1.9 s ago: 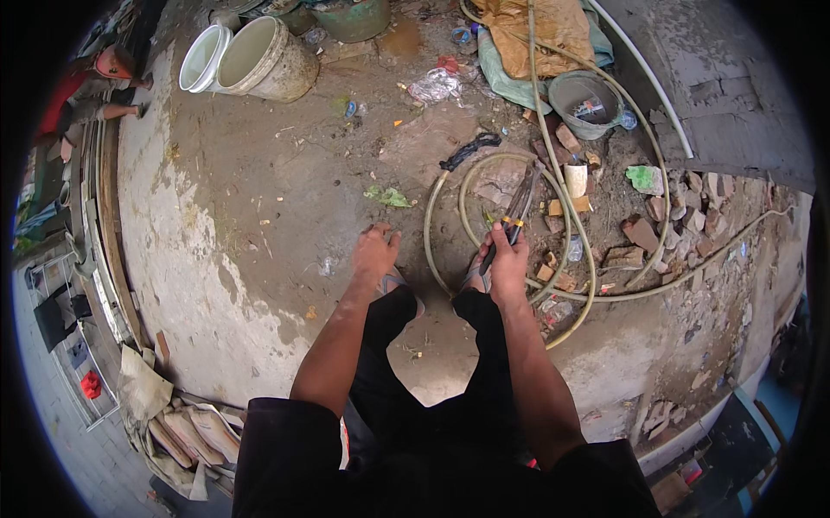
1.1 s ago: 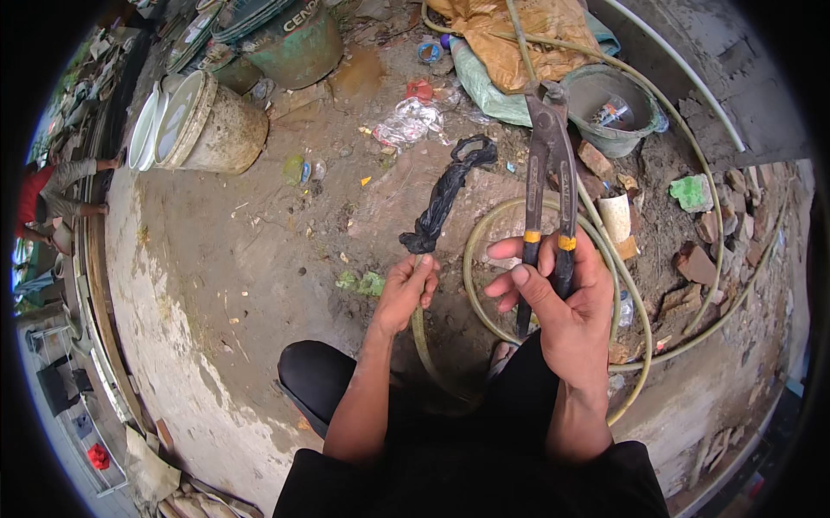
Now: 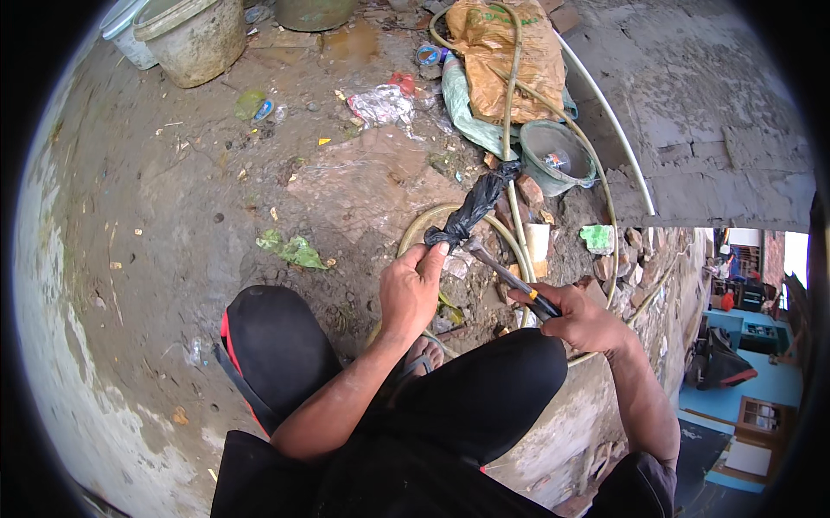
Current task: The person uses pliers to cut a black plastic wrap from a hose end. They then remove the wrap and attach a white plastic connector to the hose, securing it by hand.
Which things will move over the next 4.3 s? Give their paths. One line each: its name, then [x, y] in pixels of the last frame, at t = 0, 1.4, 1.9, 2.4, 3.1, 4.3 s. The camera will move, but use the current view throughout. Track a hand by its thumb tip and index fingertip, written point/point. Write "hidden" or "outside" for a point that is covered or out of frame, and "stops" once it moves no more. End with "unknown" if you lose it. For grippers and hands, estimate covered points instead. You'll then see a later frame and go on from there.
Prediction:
metal pliers with black and yellow handles: [516, 282] [527, 300] [524, 273] [528, 308] [513, 343] [520, 263]
long yellowish hose: [405, 291] [420, 301] [413, 291] [419, 304] [417, 293] [426, 301]
black plastic wrap: [475, 205] [534, 250] [530, 237] [556, 256] [544, 214] [523, 228]
left hand: [445, 244]/[436, 260] [468, 265]/[451, 265] [450, 250]/[438, 261] [458, 253]/[451, 285] [445, 246]/[449, 272] [440, 247]/[455, 279]
right hand: [551, 331]/[516, 296] [529, 327]/[517, 289] [545, 288]/[541, 241] [560, 342]/[526, 292] [522, 379]/[495, 324] [542, 268]/[535, 246]

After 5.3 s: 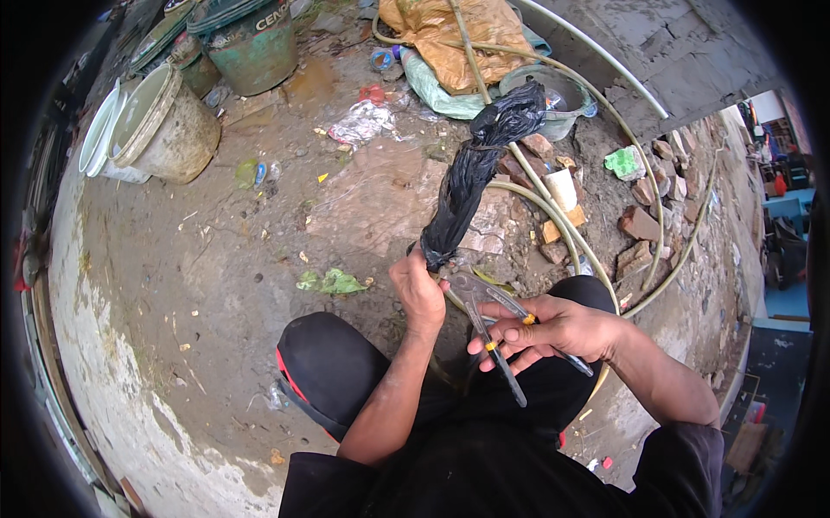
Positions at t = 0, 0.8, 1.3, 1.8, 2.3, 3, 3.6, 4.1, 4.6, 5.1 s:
metal pliers with black and yellow handles: [506, 330] [507, 305] [478, 288] [472, 341] [489, 349] [473, 261] [481, 246] [517, 277] [698, 233] [528, 258]
long yellowish hose: [441, 291] [439, 324] [426, 316] [425, 319] [427, 332] [425, 307] [417, 305] [422, 305] [416, 312] [424, 301]
black plastic wrap: [469, 175] [463, 179] [344, 212] [346, 207] [375, 189] [355, 230] [385, 196] [403, 187] [423, 202] [407, 194]
left hand: [412, 243]/[440, 247] [475, 193]/[475, 235] [331, 185]/[360, 236] [332, 184]/[368, 244] [370, 194]/[387, 267] [329, 186]/[357, 222] [415, 222]/[415, 213] [402, 192]/[420, 216] [395, 187]/[430, 216] [385, 203]/[435, 235]
right hand: [506, 334]/[480, 312] [525, 326]/[519, 306] [502, 300]/[461, 254] [502, 361]/[469, 318] [493, 349]/[471, 359] [495, 271]/[436, 238] [515, 252]/[459, 219] [527, 311]/[498, 275] [726, 239]/[710, 230] [563, 281]/[555, 269]

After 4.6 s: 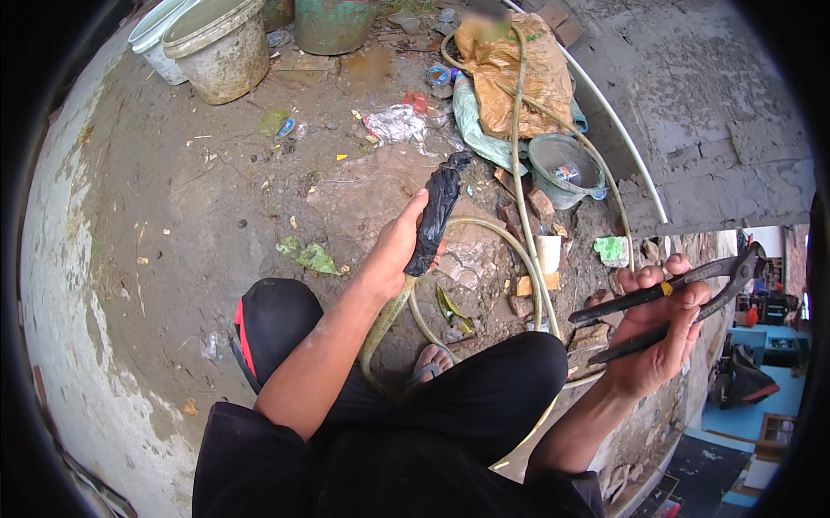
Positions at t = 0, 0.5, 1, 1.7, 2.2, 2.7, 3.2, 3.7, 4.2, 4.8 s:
metal pliers with black and yellow handles: [668, 306] [514, 290] [511, 279] [542, 320] [546, 289] [485, 285] [486, 263] [483, 277] [452, 271] [434, 339]
long yellowish hose: [393, 306] [402, 300] [425, 298] [426, 312] [442, 332] [403, 297] [424, 310] [417, 297] [385, 297] [387, 320]
black plastic wrap: [437, 210] [425, 198] [459, 214] [502, 255] [509, 286] [453, 260] [464, 256] [466, 217] [371, 184] [390, 179]
left hand: [419, 187]/[438, 225] [403, 198]/[435, 243] [433, 215]/[454, 250] [481, 303]/[471, 286] [495, 327]/[477, 328] [437, 269]/[424, 289] [446, 274]/[438, 300] [441, 246]/[442, 264] [391, 160]/[386, 189] [392, 153]/[386, 206]
right hand: [690, 316]/[679, 306] [538, 319]/[534, 307] [528, 299]/[528, 288] [528, 327]/[535, 338] [560, 276]/[562, 268] [485, 298]/[493, 303] [487, 263]/[499, 255] [480, 289]/[496, 283] [475, 287]/[485, 275] [426, 374]/[452, 359]

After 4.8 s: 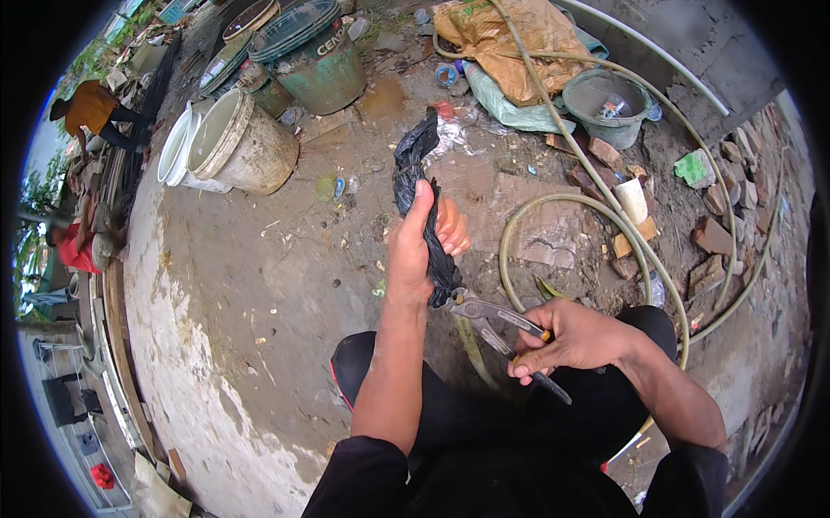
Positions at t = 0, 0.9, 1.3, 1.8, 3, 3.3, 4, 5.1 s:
metal pliers with black and yellow handles: [516, 337] [520, 358] [518, 346] [511, 345] [536, 337] [582, 279] [586, 208] [569, 253]
long yellowish hose: [464, 330] [473, 335] [483, 322] [477, 318] [476, 301] [498, 329] [481, 297] [495, 276]
black plastic wrap: [420, 201] [451, 202] [433, 223] [427, 209] [489, 193] [603, 244] [505, 205] [491, 187]
left hand: [410, 178]/[429, 226] [439, 183]/[446, 241] [413, 178]/[436, 224] [407, 174]/[431, 220] [439, 228]/[481, 268] [510, 270]/[536, 302] [473, 219]/[499, 235] [521, 241]/[517, 252]
right hand: [514, 373]/[540, 352] [528, 369]/[528, 365] [516, 360]/[524, 354] [500, 355]/[509, 348] [528, 329]/[533, 326] [581, 259]/[583, 253] [575, 208]/[577, 203] [504, 122]/[504, 126]

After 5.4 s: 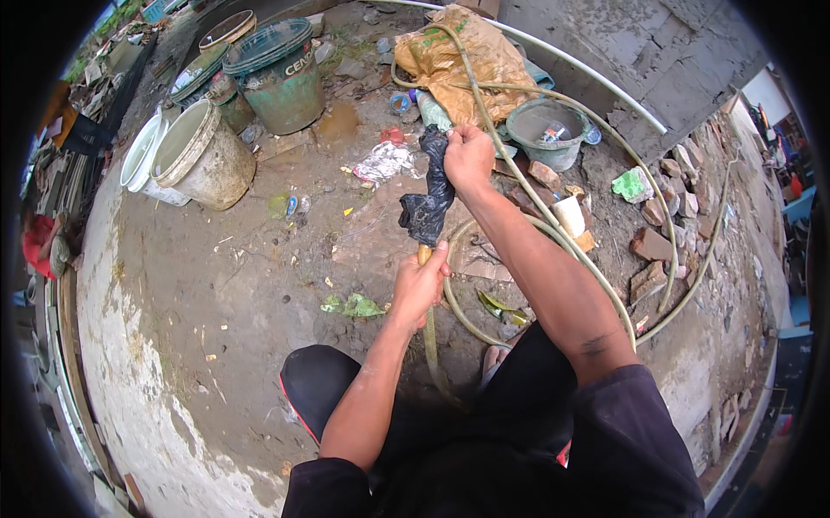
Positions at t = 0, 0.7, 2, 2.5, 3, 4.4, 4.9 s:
metal pliers with black and yellow handles: [502, 255] [502, 255] [502, 255] [502, 255] [502, 255] [503, 249] [487, 265]
long yellowish hose: [425, 278] [430, 282] [426, 284] [414, 279] [404, 277] [420, 290] [424, 291]
black plastic wrap: [433, 188] [404, 185] stops
small green hose connector: hidden [440, 234] [438, 240] [420, 235] [406, 233] [427, 245] [436, 248]
left hand: [444, 243]/[444, 273] [452, 254]/[446, 261] [447, 257]/[443, 276] [430, 251]/[427, 263] [423, 250]/[421, 259] [432, 276]/[420, 273] [433, 280]/[421, 275]
right hand: [450, 133]/[450, 139] [464, 138]/[464, 142] [439, 252]/[435, 238] [427, 238]/[437, 241] [462, 211]/[468, 204] [521, 279]/[506, 272] [522, 287]/[486, 261]

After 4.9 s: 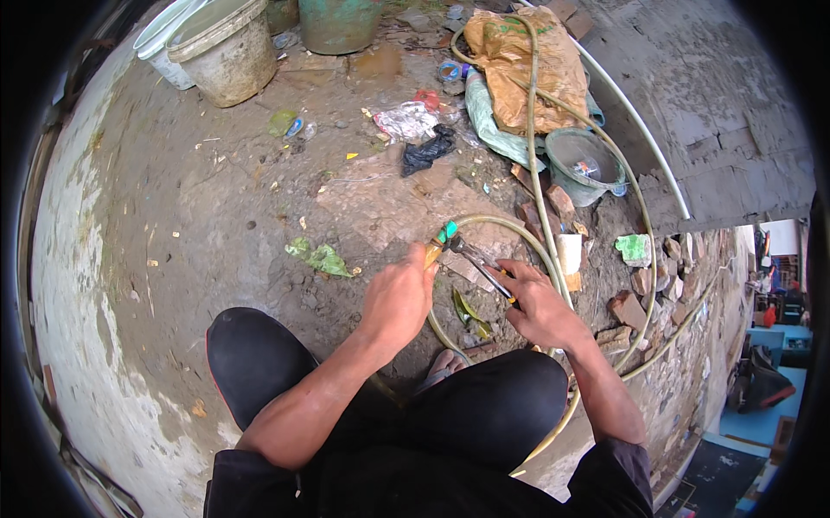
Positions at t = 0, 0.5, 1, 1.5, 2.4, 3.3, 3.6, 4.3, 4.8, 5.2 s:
metal pliers with black and yellow handles: [493, 275] [496, 284] [511, 287] [498, 279] [508, 295] [513, 294] [548, 225] [493, 269] [484, 333] hidden
long yellowish hose: [415, 275] [423, 276] [434, 306] [419, 287] [429, 290] [431, 295] [447, 375] [410, 317] [412, 303] [418, 329]
small green hose connector: [446, 234] [453, 238] [474, 271] [447, 251] [465, 255] [468, 261] [502, 204] [496, 231] stops
left hand: [430, 267]/[418, 256] [440, 272]/[426, 265] [462, 301]/[444, 314] [448, 285]/[434, 298] [441, 285]/[429, 274] [451, 296]/[438, 295] [477, 369]/[449, 370] [440, 311]/[427, 319] [433, 276]/[438, 285] [445, 314]/[434, 316]
right hand: [515, 310]/[489, 269] [509, 309]/[498, 279] [516, 289]/[521, 272] [504, 281]/[507, 267] [519, 313]/[506, 271] [517, 300]/[527, 290] [565, 229]/[574, 223] [480, 252]/[465, 256] [467, 346]/[467, 346] [493, 448]/[490, 448]

